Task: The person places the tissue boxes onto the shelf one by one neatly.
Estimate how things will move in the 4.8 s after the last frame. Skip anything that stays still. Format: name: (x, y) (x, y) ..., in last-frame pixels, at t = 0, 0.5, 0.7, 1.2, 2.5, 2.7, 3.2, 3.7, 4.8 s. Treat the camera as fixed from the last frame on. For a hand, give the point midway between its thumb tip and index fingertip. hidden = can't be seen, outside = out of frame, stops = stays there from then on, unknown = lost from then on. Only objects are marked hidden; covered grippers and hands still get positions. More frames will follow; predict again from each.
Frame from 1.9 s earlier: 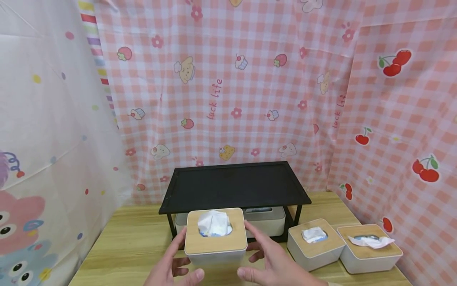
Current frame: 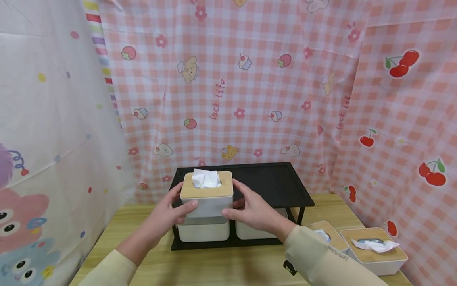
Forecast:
white tissue box with wooden lid: (207, 193) (205, 190) (204, 189) (201, 185) (192, 185) stops
left hand: (191, 188) (189, 188) (188, 187) (178, 179) (167, 175) (167, 175) (173, 180) (175, 182) (164, 199)
right hand: (226, 191) (223, 189) (223, 188) (218, 187) (212, 191) (212, 192) (211, 192) (211, 193) (265, 203)

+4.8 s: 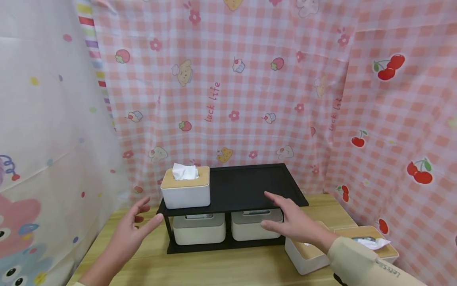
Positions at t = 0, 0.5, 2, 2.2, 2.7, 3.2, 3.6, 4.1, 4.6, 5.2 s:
white tissue box with wooden lid: (309, 251) (309, 251) (309, 251) (309, 251) (309, 251) (308, 243) (298, 245) (277, 248) (251, 254) (227, 258)
left hand: (159, 201) (162, 225) (239, 265) (250, 267) (281, 270) (293, 267) (288, 259) (264, 258) (238, 261) (213, 259)
right hand: (260, 204) (290, 217) (324, 235) (323, 235) (323, 234) (320, 230) (314, 229) (299, 234) (276, 240) (254, 248)

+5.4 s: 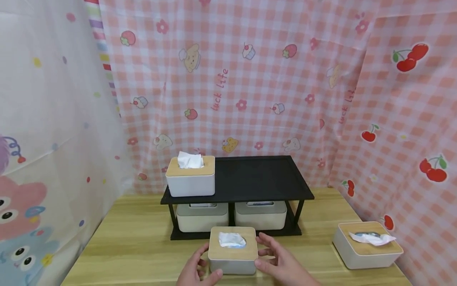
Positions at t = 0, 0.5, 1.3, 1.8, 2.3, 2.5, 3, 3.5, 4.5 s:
white tissue box with wooden lid: (233, 249) (233, 249) (234, 250) (234, 250) (234, 249) (235, 247) (236, 245) (238, 240) (246, 220)
left hand: (215, 249) (215, 249) (216, 250) (217, 250) (216, 250) (217, 250) (216, 246) (217, 240) (222, 221)
right hand: (255, 240) (252, 245) (252, 246) (252, 246) (252, 245) (253, 244) (255, 241) (258, 237) (266, 220)

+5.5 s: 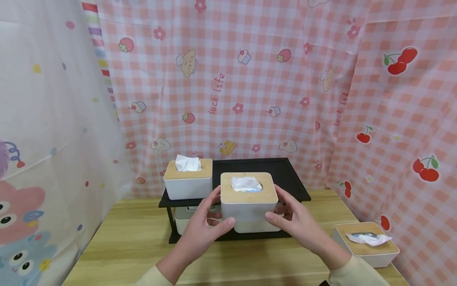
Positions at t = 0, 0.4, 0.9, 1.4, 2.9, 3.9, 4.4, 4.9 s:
white tissue box with wooden lid: (248, 197) (244, 186) (241, 185) (241, 183) (239, 176) stops
left hand: (225, 198) (223, 187) (221, 186) (223, 194) (224, 189) (225, 198) (226, 200) (227, 206)
right hand: (266, 195) (262, 186) (258, 184) (259, 187) (256, 185) (255, 189) (255, 185) (260, 189)

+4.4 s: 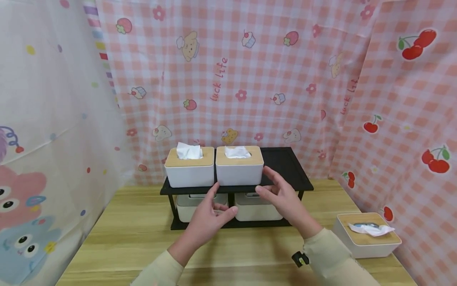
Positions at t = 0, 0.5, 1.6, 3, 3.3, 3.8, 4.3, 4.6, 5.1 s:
white tissue box with wooden lid: (367, 234) (367, 234) (367, 234) (359, 235) (347, 238) (312, 244) (273, 247) (263, 247) (263, 247)
left hand: (227, 190) (229, 196) (268, 242) (270, 246) (270, 246) (266, 246) (248, 244) (243, 245) (243, 249)
right hand: (258, 175) (262, 180) (325, 209) (365, 205) (352, 208) (320, 217) (292, 221) (285, 225) (283, 235)

